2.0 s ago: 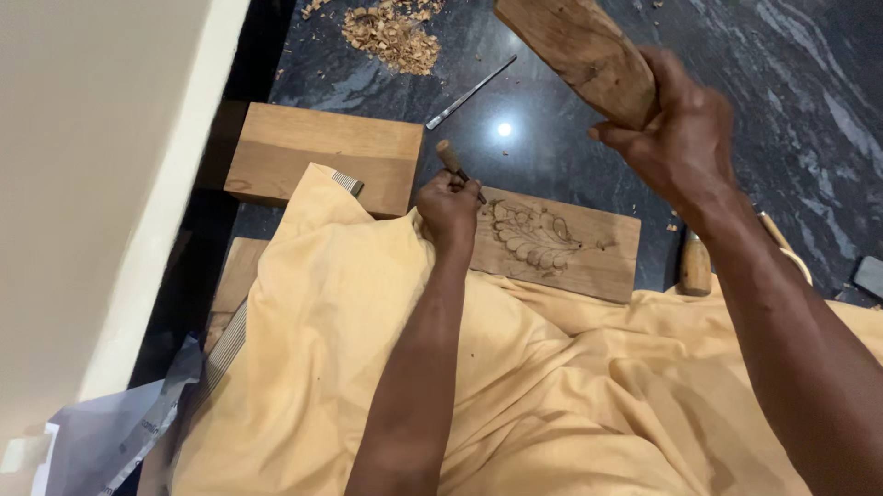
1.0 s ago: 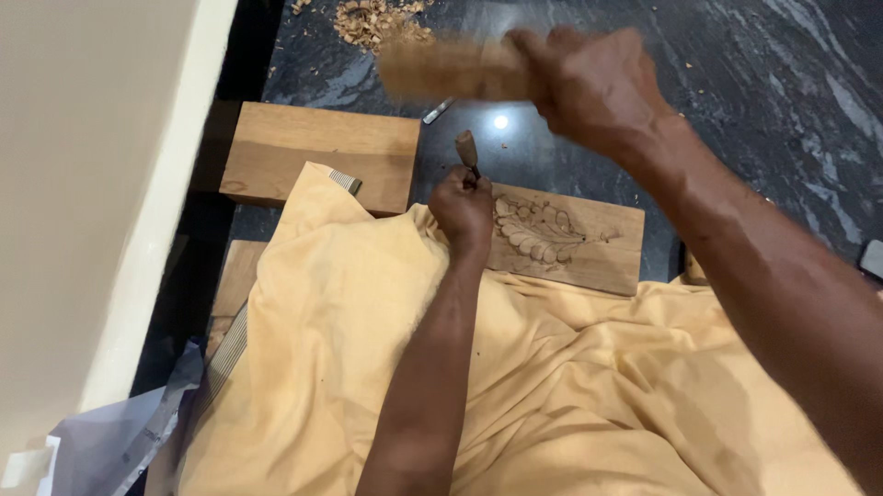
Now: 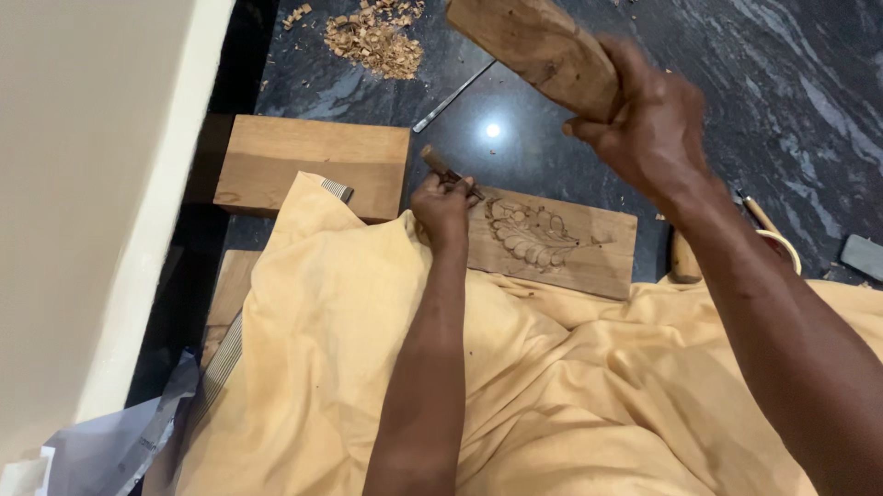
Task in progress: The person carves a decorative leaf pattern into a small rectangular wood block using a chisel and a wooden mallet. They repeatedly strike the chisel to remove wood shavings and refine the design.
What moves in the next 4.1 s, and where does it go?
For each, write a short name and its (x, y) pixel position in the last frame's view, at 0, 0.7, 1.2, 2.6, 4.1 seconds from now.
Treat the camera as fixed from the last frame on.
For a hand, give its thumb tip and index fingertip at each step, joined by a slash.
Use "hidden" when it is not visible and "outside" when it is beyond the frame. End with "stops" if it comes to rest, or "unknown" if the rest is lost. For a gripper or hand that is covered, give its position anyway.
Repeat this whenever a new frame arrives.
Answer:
wooden mallet: (541, 50) (469, 72) (526, 68) (668, 179) (671, 179)
small carving chisel with brown wooden handle: (446, 171) (472, 160) (490, 171) (510, 180) (487, 172)
left hand: (469, 179)/(462, 168) (487, 181)/(479, 180) (514, 180)/(511, 178) (511, 191)/(519, 178) (498, 183)/(496, 173)
right hand: (568, 124)/(591, 43) (548, 83)/(525, 49) (561, 135)/(577, 60) (646, 247)/(687, 216) (640, 248)/(687, 224)

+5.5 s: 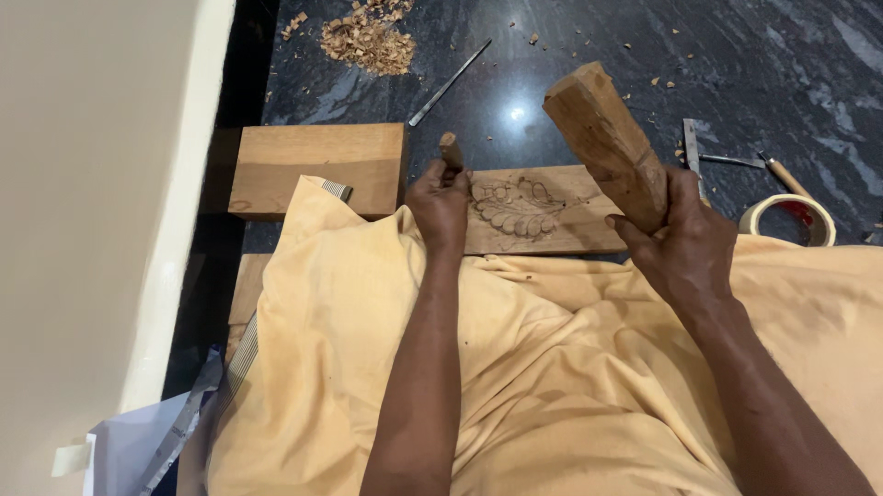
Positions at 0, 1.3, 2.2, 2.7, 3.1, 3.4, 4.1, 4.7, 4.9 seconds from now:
wooden mallet: (610, 149) (590, 131) (631, 82) (600, 134) (619, 112) (622, 101) (631, 124) (624, 112) (637, 98)
small carving chisel with brown wooden handle: (453, 157) (444, 158) (472, 155) (439, 150) (460, 147) (466, 150) (429, 148) (466, 150) (478, 157)
left hand: (467, 171)/(463, 169) (462, 171)/(460, 166) (477, 173)/(474, 161) (458, 161)/(454, 160) (469, 170)/(464, 165) (473, 171)/(469, 165) (449, 162)/(445, 161) (472, 171)/(472, 164) (478, 178)/(481, 170)
right hand: (612, 220)/(653, 176) (586, 211)/(630, 168) (586, 160)/(647, 93) (600, 210)/(642, 143) (609, 199)/(657, 130) (606, 189)/(662, 117) (611, 206)/(659, 143) (605, 201)/(656, 129) (609, 188)/(666, 116)

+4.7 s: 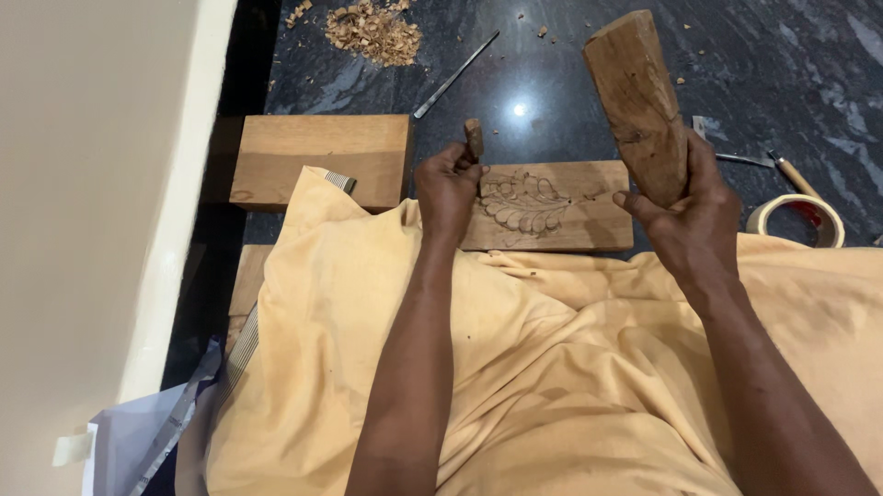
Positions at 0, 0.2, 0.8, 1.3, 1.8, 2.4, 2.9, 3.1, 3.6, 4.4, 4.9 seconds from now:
wooden mallet: (639, 107) (653, 93) (607, 167) (593, 174) (579, 39) (401, 97) (388, 85) (386, 69) (375, 48) (435, 100) (472, 15)
small carving chisel with brown wooden handle: (475, 143) (487, 150) (418, 156) (432, 165) (431, 162) (427, 159) (423, 162) (426, 157) (435, 153) stops
left hand: (480, 165)/(480, 157) (486, 172)/(489, 164) (437, 157)/(428, 154) (448, 167)/(443, 164) (448, 164)/(448, 164) (446, 165)/(447, 175) (441, 161)/(440, 162) (442, 166)/(444, 167) (451, 162)/(450, 162) (460, 160)/(456, 160) (452, 163)/(454, 163)
right hand: (615, 198)/(670, 126) (621, 185)/(682, 112) (602, 236)/(642, 177) (588, 239)/(623, 186) (555, 138)/(602, 43) (456, 88)/(431, 61) (456, 104)/(414, 37) (461, 94)/(420, 23) (451, 86)/(402, 2) (501, 132)/(467, 60) (499, 90)/outside

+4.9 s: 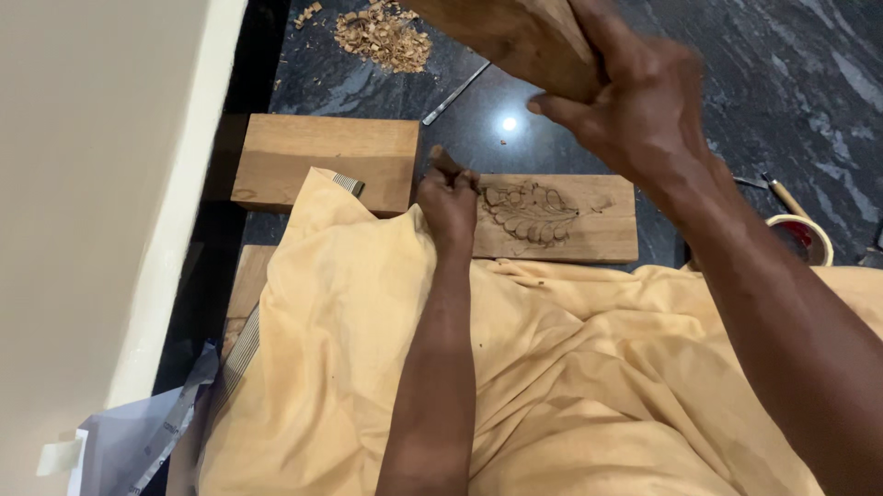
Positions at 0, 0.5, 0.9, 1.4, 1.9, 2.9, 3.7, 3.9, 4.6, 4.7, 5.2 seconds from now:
wooden mallet: (517, 34) (469, 124) (595, 181) (586, 191) (593, 189) (467, 39) (611, 190) (599, 191) (604, 186) stops
small carving chisel with brown wooden handle: (448, 165) (460, 169) (435, 152) (455, 143) (457, 141) (472, 147) (479, 132) (486, 131) (503, 128) stops
left hand: (464, 175)/(467, 175) (471, 176)/(472, 179) (459, 153)/(449, 149) (471, 158)/(470, 150) (473, 158)/(472, 150) (480, 165)/(482, 160) (487, 153)/(488, 143) (493, 157)/(494, 148) (504, 156)/(510, 149) stops
right hand: (532, 108)/outside (522, 151)/(505, 73) (585, 240)/(623, 188) (584, 249)/(622, 201) (587, 247)/(621, 202) (519, 87)/(514, 53) (597, 248)/(626, 209) (591, 251)/(621, 212) (594, 242)/(616, 214) stops

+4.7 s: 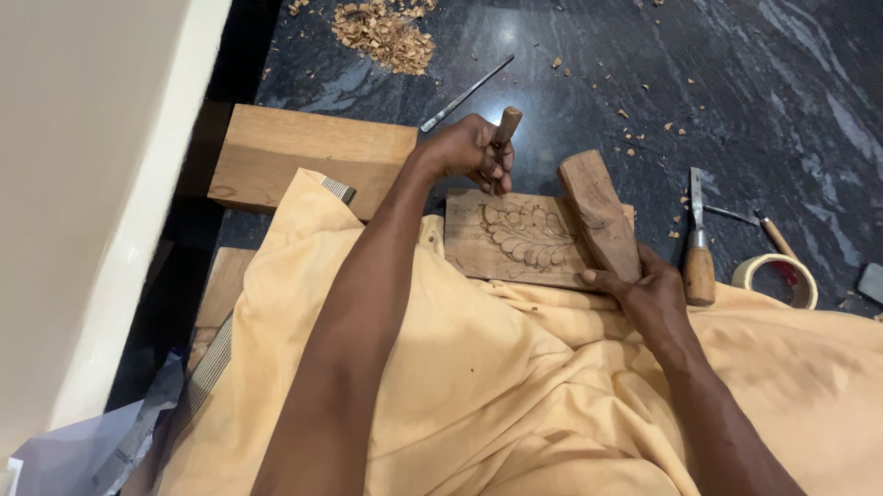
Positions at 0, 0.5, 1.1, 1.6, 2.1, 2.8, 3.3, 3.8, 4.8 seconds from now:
wooden mallet: (600, 216) (600, 214) (575, 117) (648, 68) (612, 91) (633, 174) (627, 107) (518, 68) (576, 39)
small carving chisel with brown wooden handle: (502, 142) (502, 143) (510, 151) (512, 154) (515, 160) (478, 139) (477, 139) (482, 146) (465, 145)
left hand: (500, 172)/(508, 166) (497, 174)/(506, 166) (500, 184)/(506, 178) (499, 186)/(507, 181) (501, 193)/(507, 186) (482, 165)/(487, 161) (480, 164)/(486, 161) (483, 174)/(486, 170) (471, 170)/(476, 164)
right hand: (587, 273)/(610, 244) (588, 272)/(610, 243) (617, 185)/(629, 111) (610, 136)/(653, 78) (603, 174)/(650, 91) (604, 237)/(649, 187) (595, 193)/(658, 125) (572, 118)/(558, 51) (562, 105)/outside

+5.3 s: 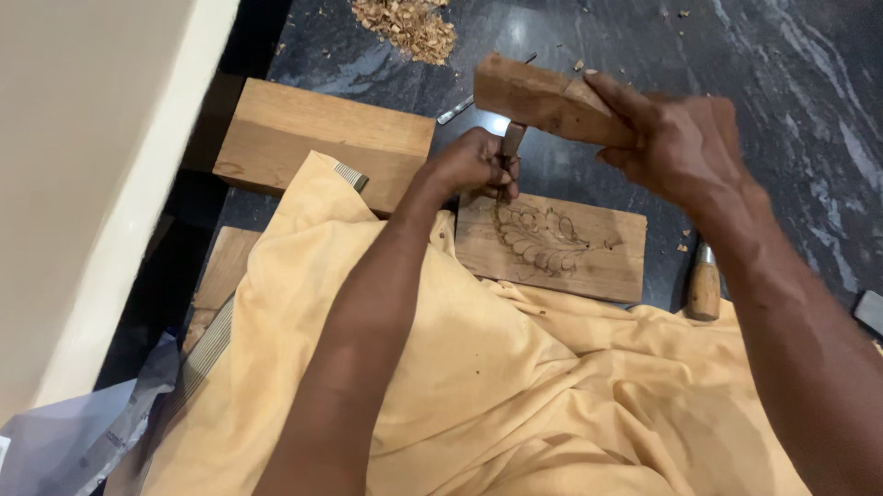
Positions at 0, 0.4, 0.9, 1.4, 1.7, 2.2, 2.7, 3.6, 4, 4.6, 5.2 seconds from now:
wooden mallet: (555, 102) (633, 105) (642, 239) (636, 243) (637, 243) (639, 242) (663, 225) (660, 234) (649, 237) (580, 231) (651, 233)
small carving chisel with brown wooden handle: (509, 150) (524, 152) (497, 95) (508, 138) (511, 154) (518, 167) (536, 205) (500, 167) (503, 173) (507, 201) (503, 158)
left hand: (510, 178)/(514, 175) (520, 190)/(530, 184) (502, 95)/(512, 108) (518, 136)/(516, 146) (514, 186)/(521, 178) (518, 192)/(523, 190) (511, 203)/(524, 214) (513, 185)/(516, 183) (514, 190)/(519, 191) (511, 199)/(523, 190) (512, 180)/(510, 176)
right hand: (614, 158)/(602, 82) (624, 190)/(675, 111) (623, 295)/(644, 274) (620, 297)/(639, 270) (622, 297)/(641, 269) (623, 297)/(644, 272) (637, 289)/(679, 274) (649, 298)/(683, 270) (641, 299)/(673, 270) (590, 299)/(638, 256) (642, 294)/(680, 263)

